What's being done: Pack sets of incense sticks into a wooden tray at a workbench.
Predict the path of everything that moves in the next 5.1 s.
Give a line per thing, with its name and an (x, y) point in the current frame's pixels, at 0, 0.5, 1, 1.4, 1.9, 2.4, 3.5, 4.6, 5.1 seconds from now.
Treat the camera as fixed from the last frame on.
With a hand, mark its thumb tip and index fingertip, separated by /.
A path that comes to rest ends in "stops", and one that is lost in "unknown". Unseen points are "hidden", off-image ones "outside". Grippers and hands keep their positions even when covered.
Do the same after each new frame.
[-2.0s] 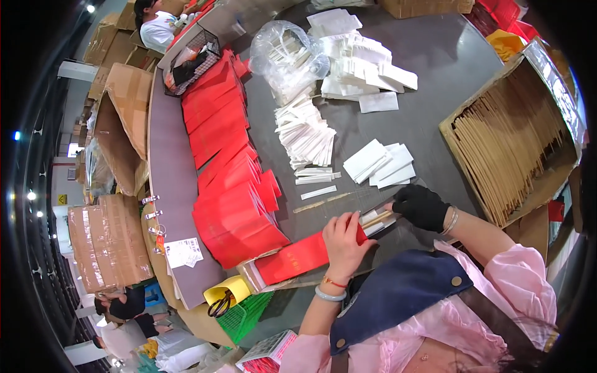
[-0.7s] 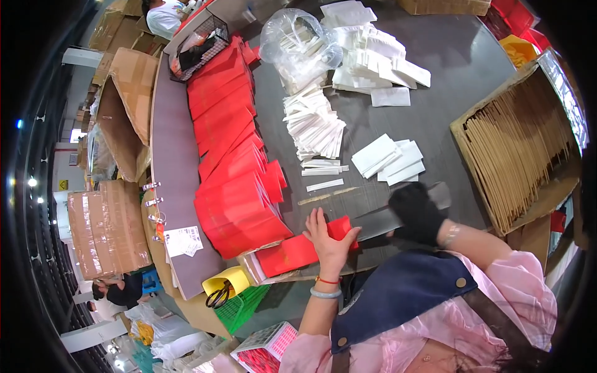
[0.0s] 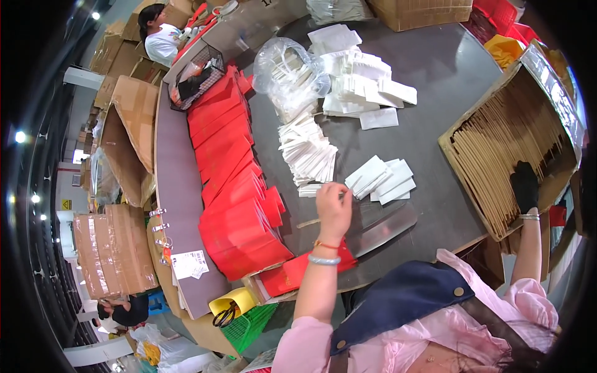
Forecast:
curved metal loading scoop: (384, 230) (384, 230) (384, 230) (384, 230) (386, 226) (398, 216) (385, 233) stops
red paper sleeve: (303, 269) (303, 269) (303, 269) (306, 269) (312, 266) (249, 254) (249, 254) (249, 254) hidden
pair of wooden sticks: hidden (513, 119) (383, 217) (376, 232) hidden hidden hidden hidden hidden
pair of wooden sticks: hidden hidden hidden hidden hidden hidden hidden (438, 177) (385, 232)
folded white napkin: (365, 174) (367, 176) (381, 231) (374, 233) hidden hidden hidden hidden hidden
folded white napkin: hidden hidden hidden hidden hidden (364, 176) (364, 176) (369, 195) (385, 231)
left hand: (349, 195)/(344, 191) (357, 190)/(347, 181) (366, 244)/(361, 229) (367, 257)/(353, 231) (365, 250)/(365, 233) (337, 245)/(308, 229) (330, 217)/(327, 216) (366, 213)/(357, 207) (361, 260)/(347, 236)
right hand: (515, 173)/(516, 163) (524, 166)/(527, 157) (421, 211)/(415, 204) (399, 225)/(395, 221) (386, 242)/(377, 216) (407, 230)/(407, 201) (509, 171)/(514, 159) (439, 198)/(436, 194) (417, 221)/(412, 217)

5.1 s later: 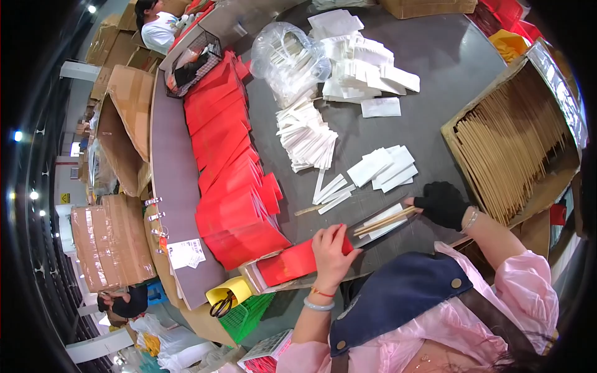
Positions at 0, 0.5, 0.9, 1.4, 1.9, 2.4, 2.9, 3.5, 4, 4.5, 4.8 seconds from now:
curved metal loading scoop: (385, 224) (385, 224) (394, 195) (394, 218) (382, 221) (382, 221) (382, 221) (382, 221) (387, 216) (397, 205) (395, 216)
red paper sleeve: (300, 260) (309, 252) (233, 212) (233, 215) hidden hidden hidden hidden hidden hidden hidden
red paper sleeve: hidden hidden (307, 257) (296, 261) (300, 259) (300, 259) (300, 259) (303, 259) (308, 256) (244, 246) (244, 246)
folded white napkin: hidden hidden (365, 168) (365, 168) (365, 168) (368, 166) (371, 189) (374, 226) hidden hidden hidden
left hand: (359, 250)/(346, 225) (368, 235)/(366, 211) (272, 220)/(269, 209) (350, 237)/(312, 221) (318, 192)/(311, 190) (360, 184)/(351, 175) (365, 202)/(354, 198) (362, 249)/(350, 223) (363, 242)/(368, 221) (336, 234)/(304, 216) (351, 237)/(315, 222)
right hand: (418, 211)/(412, 206) (381, 234)/(376, 212) (409, 214)/(412, 183) (395, 236)/(389, 209) (444, 184)/(446, 164) (510, 169)/(513, 163) (526, 170)/(527, 160) (405, 216)/(401, 210) (382, 239)/(377, 211) (403, 221)/(404, 191) (400, 232)/(397, 203)

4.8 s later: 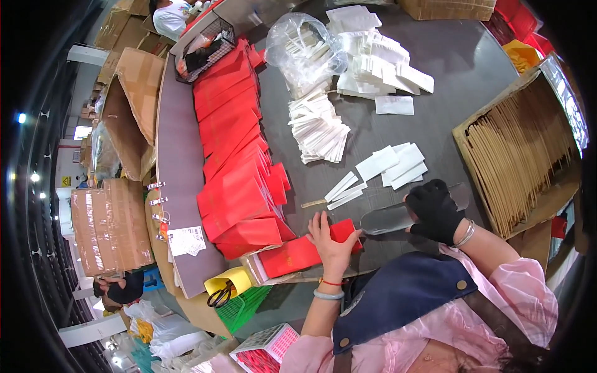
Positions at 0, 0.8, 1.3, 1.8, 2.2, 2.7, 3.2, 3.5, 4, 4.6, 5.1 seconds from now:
curved metal loading scoop: (405, 214) (394, 218) (394, 218) (394, 218) (394, 218) (406, 192) (405, 213) (402, 214) (394, 218) stops
red paper sleeve: (304, 252) (306, 252) (306, 252) (307, 251) (318, 246) (245, 189) (236, 184) (236, 184) (236, 184) hidden hidden
red paper sleeve: hidden hidden hidden hidden hidden (317, 247) (304, 252) (306, 250) stops
pair of wooden sticks: hidden hidden hidden hidden hidden hidden hidden hidden hidden (519, 145) (387, 218)
folded white napkin: (376, 163) (376, 163) (382, 165) (387, 218) hidden hidden hidden hidden hidden hidden hidden
folded white napkin: hidden hidden hidden hidden hidden hidden (403, 161) (403, 161) (403, 161) (398, 191) (380, 222)
thin white paper packet: hidden hidden hidden (353, 191) (353, 191) (353, 191) (353, 191) (353, 191) (376, 174) hidden hidden
left hand: (359, 232)/(324, 214) (364, 183)/(361, 179) (376, 179)/(366, 172) (365, 245)/(354, 219) (375, 235)/(370, 207) (286, 213)/(288, 199) (360, 232)/(323, 213) (356, 220)/(332, 202) (369, 180)/(366, 179) (387, 203)/(379, 195) (371, 244)/(360, 216)
right hand: (409, 231)/(408, 201) (524, 182)/(527, 172) (535, 176)/(535, 168) (421, 215)/(416, 208) (392, 221)/(394, 210) (420, 213)/(424, 184) (409, 229)/(407, 201) (377, 245)/(371, 215) (522, 182)/(527, 173) (528, 180)/(530, 167) (417, 213)/(413, 206)

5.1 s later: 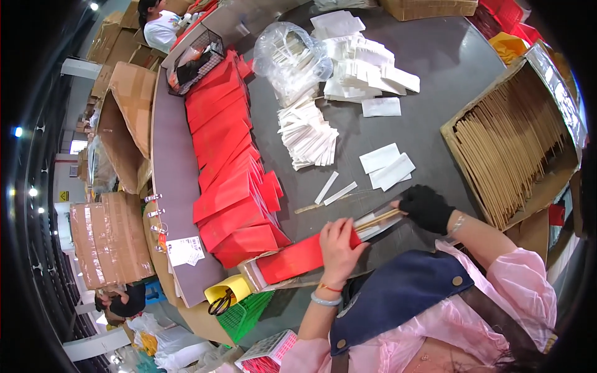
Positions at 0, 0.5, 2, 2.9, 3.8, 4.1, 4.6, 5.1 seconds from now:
curved metal loading scoop: (382, 221) (387, 211) (382, 218) (382, 218) (382, 218) (389, 217) (398, 207) (380, 223)
red paper sleeve: (304, 256) (309, 252) (236, 210) hidden hidden hidden hidden hidden
red paper sleeve: hidden hidden (301, 258) (301, 258) (310, 252) (309, 254) (231, 211) (231, 211)
pair of wooden sticks: hidden hidden hidden (442, 158) (382, 216) hidden hidden hidden
folded white napkin: (394, 172) (394, 172) (394, 172) (375, 222) (379, 218) hidden hidden hidden
left hand: (364, 246)/(351, 219) (367, 239)/(369, 212) (335, 196)/(331, 192) (364, 231)/(357, 221) (369, 239)/(360, 210) (352, 242)/(358, 230) (352, 233)/(315, 218) (343, 219)/(319, 204)
right hand: (407, 212)/(403, 205) (384, 233)/(377, 208) (491, 169)/(497, 155) (450, 184)/(448, 182) (400, 211)/(398, 205) (394, 232)/(389, 203) (407, 223)/(407, 192) (374, 237)/(368, 210)

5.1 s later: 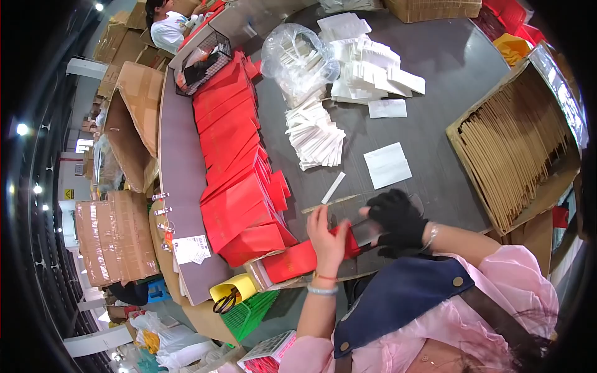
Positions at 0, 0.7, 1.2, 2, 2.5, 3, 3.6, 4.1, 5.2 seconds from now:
curved metal loading scoop: (384, 224) (416, 207) (416, 207) (416, 207) (398, 195) (391, 215) (398, 216) stops
red paper sleeve: (306, 257) (302, 259) (302, 259) (315, 253) (237, 210) (232, 210) hidden hidden hidden
red paper sleeve: hidden hidden hidden hidden (312, 255) (300, 259) (308, 257) stops
folded white napkin: (385, 159) (381, 158) (386, 194) hidden hidden hidden hidden hidden hidden
folded white napkin: (390, 174) (390, 174) (390, 174) (390, 174) (390, 174) (390, 174) (370, 157) (382, 179) (384, 184)
small bunch of thin white packets: hidden hidden hidden hidden hidden hidden (323, 150) (339, 179) (337, 188)
left hand: (347, 220)/(323, 205) (375, 184)/(370, 176) (378, 207)/(369, 202) (374, 237)/(367, 209) (284, 219)/(285, 205) (355, 237)/(319, 221) (340, 163)/(332, 150) (323, 181)/(320, 179) (372, 196)/(366, 191)
right hand: (378, 238)/(372, 211) (513, 172)/(515, 171) (510, 167)/(509, 158) (385, 226)/(385, 215) (409, 215)/(411, 184) (404, 230)/(399, 202) (383, 166)/(378, 149) (396, 188)/(394, 172) (517, 176)/(520, 168)

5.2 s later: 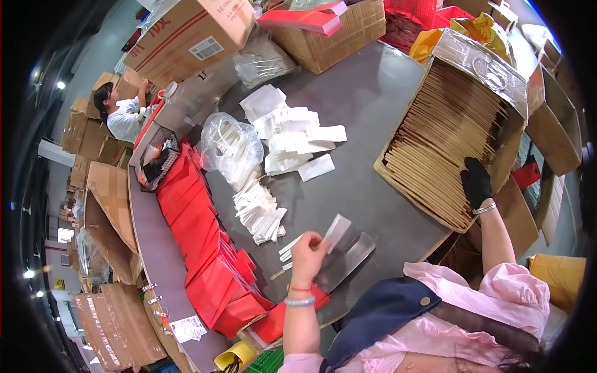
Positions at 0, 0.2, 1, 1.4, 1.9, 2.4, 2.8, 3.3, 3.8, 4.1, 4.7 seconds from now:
curved metal loading scoop: (349, 262) (349, 262) (349, 262) (349, 262) (335, 248) (353, 239) (353, 241) (352, 238) (355, 255) (352, 262) (350, 268)
red paper sleeve: (285, 316) (285, 316) (280, 317) (287, 309) (225, 316) hidden hidden hidden hidden hidden hidden
red paper sleeve: hidden hidden hidden hidden (299, 300) (299, 300) (299, 300) (283, 315) stops
pile of filled red sleeves: (202, 242) (202, 242) (202, 242) (202, 242) (202, 242) (193, 226) (187, 214) stops
pair of wooden sticks: hidden (441, 121) (337, 265) hidden hidden hidden hidden hidden hidden hidden hidden
folded white napkin: (335, 232) (344, 265) (335, 270) hidden hidden hidden hidden hidden hidden hidden hidden
left hand: (327, 247)/(320, 244) (332, 279)/(324, 275) (333, 292)/(312, 274) (338, 282)/(320, 262) (271, 298)/(263, 287) (247, 263)/(204, 253) (273, 243)/(257, 224) (322, 303)/(321, 282) (325, 286)/(292, 281) (325, 287)/(293, 280) (295, 259)/(291, 255)
right hand: (464, 168)/(466, 158) (466, 162)/(465, 156) (358, 253)/(348, 250) (339, 280)/(331, 266) (364, 254)/(353, 230) (374, 249)/(368, 223) (374, 249)/(367, 224) (369, 247)/(362, 222) (368, 264)/(358, 238) (358, 279)/(346, 256) (308, 169)/(298, 129)

